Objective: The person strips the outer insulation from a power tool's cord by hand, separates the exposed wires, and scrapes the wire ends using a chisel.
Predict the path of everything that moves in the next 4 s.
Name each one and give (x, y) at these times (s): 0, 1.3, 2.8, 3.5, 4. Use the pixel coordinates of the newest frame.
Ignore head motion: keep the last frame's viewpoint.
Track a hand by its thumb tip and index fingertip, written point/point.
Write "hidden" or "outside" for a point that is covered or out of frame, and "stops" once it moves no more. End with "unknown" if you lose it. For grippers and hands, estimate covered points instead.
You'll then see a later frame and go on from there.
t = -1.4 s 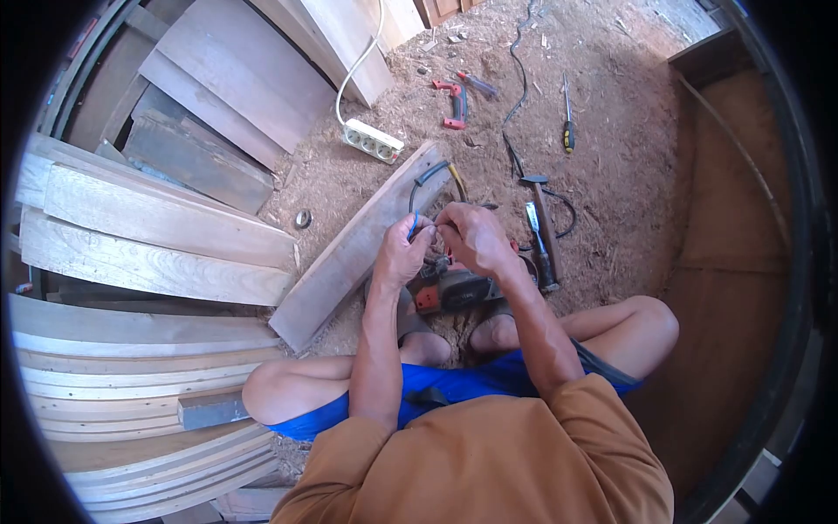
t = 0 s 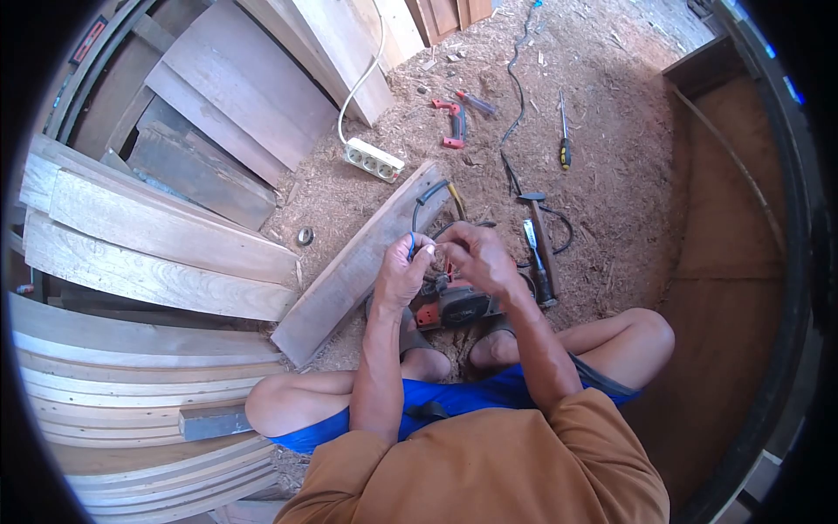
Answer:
left hand: (432, 247)/(433, 246) (418, 250)/(415, 259) (444, 274)/(443, 267) (382, 304)/(367, 307) (371, 305)/(363, 304)
right hand: (449, 249)/(446, 246) (494, 234)/(499, 237) (462, 259)/(468, 244) stops

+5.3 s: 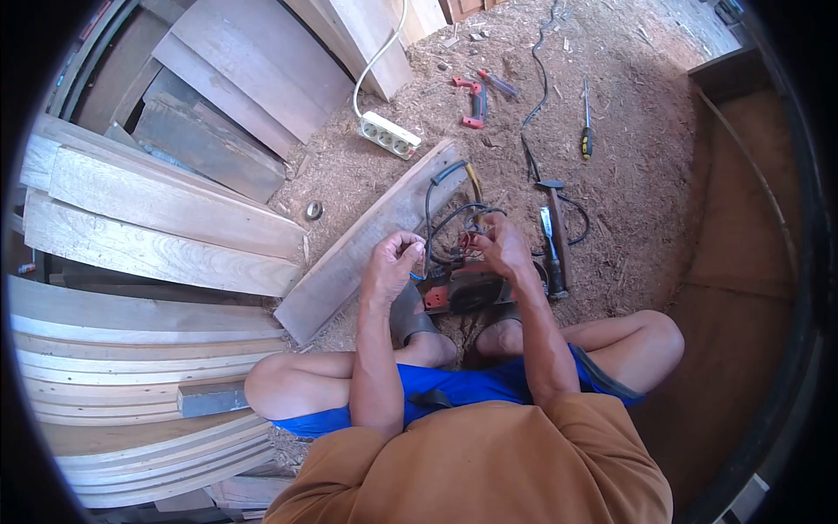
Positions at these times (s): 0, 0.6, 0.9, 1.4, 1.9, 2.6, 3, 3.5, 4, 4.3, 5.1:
steel chisel with dark handle: (551, 249) (551, 249) (551, 249) (551, 249) (551, 249) (551, 249) (551, 249) (551, 249) (551, 249) (553, 238) (598, 261)
hammer with wooden handle: (558, 221) (558, 221) (558, 221) (558, 221) (558, 221) (558, 221) (558, 221) (558, 221) (558, 221) (558, 219) (647, 229)
left hand: (421, 245)/(421, 245) (431, 228)/(426, 216) (438, 237)/(440, 229) (434, 234)/(438, 238) (448, 236)/(451, 233) (440, 242)/(433, 245) (455, 251)/(450, 252) stops
right hand: (480, 240)/(487, 224) (436, 251)/(439, 254) (452, 230)/(451, 234) (488, 211)/(482, 216) (457, 225)/(457, 228) (475, 232)/(481, 232) (471, 231)/(473, 233) (490, 230)/(490, 233) (558, 232)/(573, 225) (547, 257)/(565, 248) (628, 242)/(644, 243)

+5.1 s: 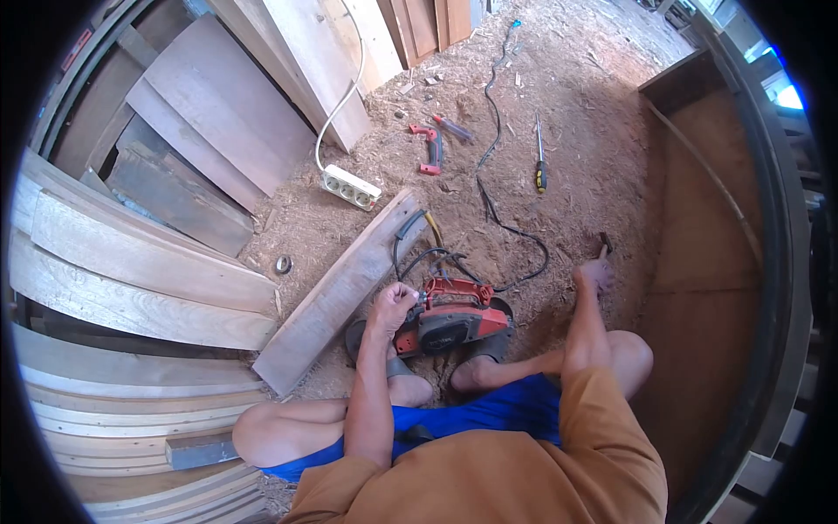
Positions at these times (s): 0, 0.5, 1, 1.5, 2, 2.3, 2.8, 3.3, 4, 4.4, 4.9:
steel chisel with dark handle: (559, 291) (585, 300) (585, 300) (587, 293) (577, 285) (562, 284) (500, 277) (460, 281) (430, 320) stops
hammer with wooden handle: (604, 253) (597, 283) stops
left hand: (416, 294)/(414, 295) (420, 295)/(419, 293) (422, 297)/(421, 293) (423, 297)/(423, 296) (421, 298)/(421, 297) (412, 292)/(414, 294) (394, 284)/(399, 289) (401, 282)/(403, 287) (403, 278)/(405, 277) stops
right hand: (587, 267)/(603, 265) (466, 270)/(463, 271) (523, 248)/(527, 247) (570, 298)/(592, 298) (556, 290)/(561, 294) (570, 246)/(561, 251) (483, 279)/(485, 269) (457, 281)/(451, 278) (431, 319)/(417, 311) (424, 324)/(412, 323) (425, 320)/(416, 331)

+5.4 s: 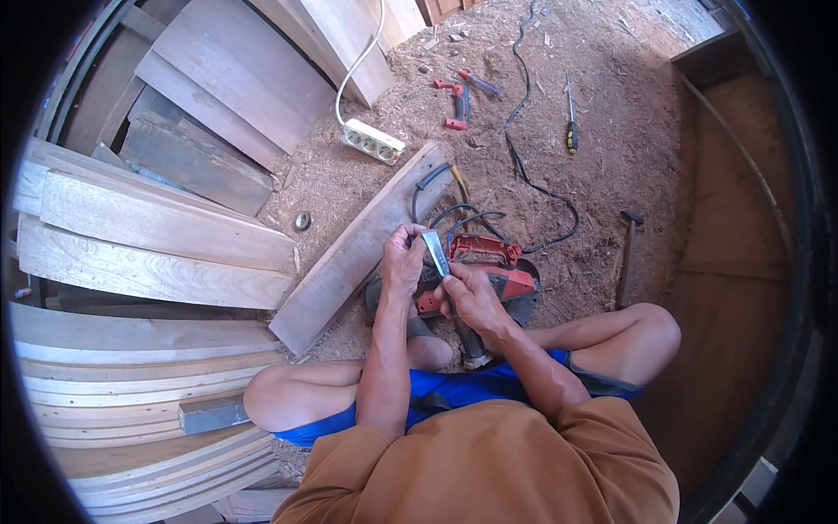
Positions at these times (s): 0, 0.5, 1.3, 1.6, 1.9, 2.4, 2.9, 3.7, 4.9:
steel chisel with dark handle: (446, 276) (448, 273) (507, 247) (499, 247) (496, 245) (493, 249) (492, 250) (498, 243) (459, 260)
left hand: (429, 233)/(428, 232) (428, 233)/(429, 232) (445, 255)/(427, 264) (452, 263)/(440, 262) (458, 263)/(455, 248) (463, 263)/(462, 247) (463, 264)/(461, 247) (442, 278)/(425, 250) (438, 295)/(434, 274)
right hand: (446, 278)/(437, 287) (448, 277)/(436, 281) (496, 240)/(494, 247) (486, 243)/(487, 250) (474, 244)/(483, 244) (474, 250)/(482, 244) (473, 251)/(481, 244) (483, 239)/(483, 241) (444, 274)/(448, 259)

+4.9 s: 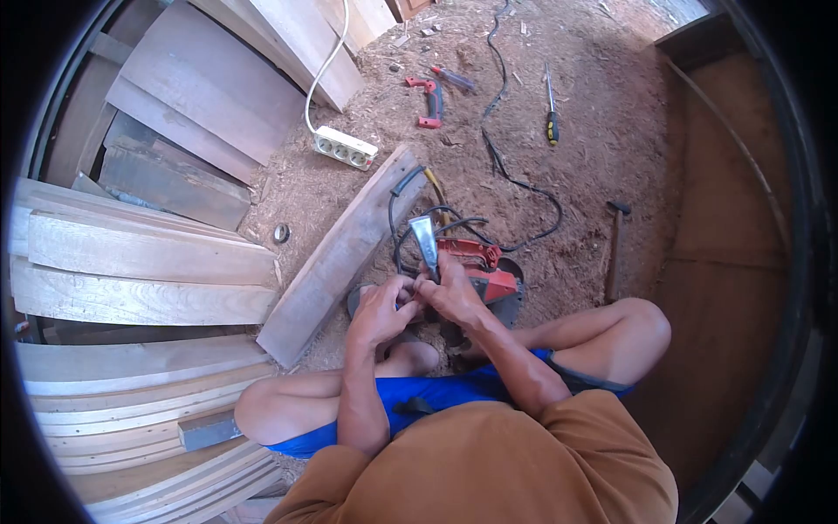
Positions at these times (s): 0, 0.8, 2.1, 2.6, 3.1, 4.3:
steel chisel with dark handle: (433, 269) (456, 251) (449, 256) (413, 292) (412, 296) (411, 298)
left hand: (414, 305)/(410, 284) (406, 293)/(401, 258) (415, 270)/(415, 268) (383, 259)/(385, 259) stops
right hand: (419, 284)/(423, 268) (437, 250)/(446, 242) (431, 254)/(434, 245) (414, 294)/(405, 259) (411, 299)/(399, 265) (409, 301)/(396, 271)

